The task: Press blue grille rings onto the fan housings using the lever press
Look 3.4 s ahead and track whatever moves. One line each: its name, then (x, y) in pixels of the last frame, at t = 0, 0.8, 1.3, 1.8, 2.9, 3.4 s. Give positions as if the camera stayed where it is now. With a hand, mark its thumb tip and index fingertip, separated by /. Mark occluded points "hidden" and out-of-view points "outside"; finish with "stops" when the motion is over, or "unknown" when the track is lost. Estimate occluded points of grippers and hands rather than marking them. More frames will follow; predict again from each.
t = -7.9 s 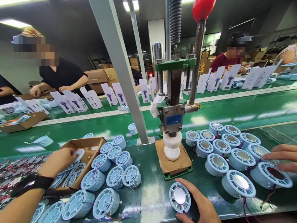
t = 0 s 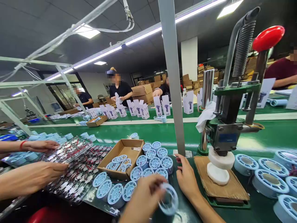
blue grille ring: (168, 199) (182, 208) (177, 205) (170, 202) stops
left hand: (161, 184)/(166, 180) (189, 222)/(185, 203) unknown
right hand: (180, 172)/(174, 155) (179, 173)/(170, 169) (177, 174)/(170, 174) (175, 177)/(170, 176) (174, 175)/(169, 176) (175, 172)/(169, 172)

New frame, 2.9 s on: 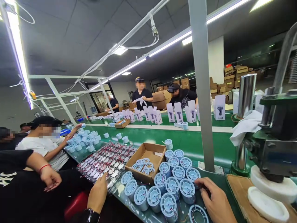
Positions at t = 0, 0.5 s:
left hand: (105, 180)/(109, 175) (93, 172)/(98, 166)

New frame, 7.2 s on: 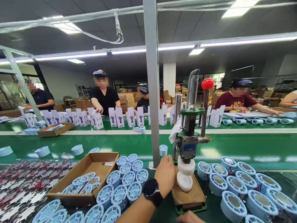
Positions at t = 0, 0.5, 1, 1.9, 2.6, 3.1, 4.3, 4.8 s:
blue fan housing: (163, 150) (165, 166) (167, 190) (171, 220) (173, 219) (166, 209) (172, 222) outside
metal disc with wires: hidden hidden outside hidden hidden outside outside (175, 219)

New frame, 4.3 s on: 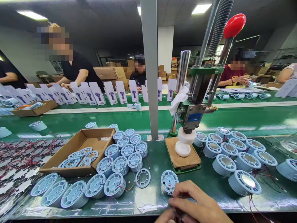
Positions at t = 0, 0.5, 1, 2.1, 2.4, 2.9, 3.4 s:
blue grille ring: (142, 178) (142, 178) (142, 178) (142, 178) (148, 180) (166, 175) (178, 179)
blue fan housing: (169, 182) (169, 183) (168, 183) (171, 184) (180, 183) (185, 183) (174, 185)
metal disc with wires: (179, 211) (172, 180) (169, 181) (171, 181) (181, 181) (185, 181) (173, 181)
right hand: (186, 211)/(168, 205) (175, 183)/(166, 185) (174, 182)/(166, 187) (173, 184)/(168, 187) (185, 197)/(177, 183) (189, 194)/(183, 174) (180, 192)/(178, 168)

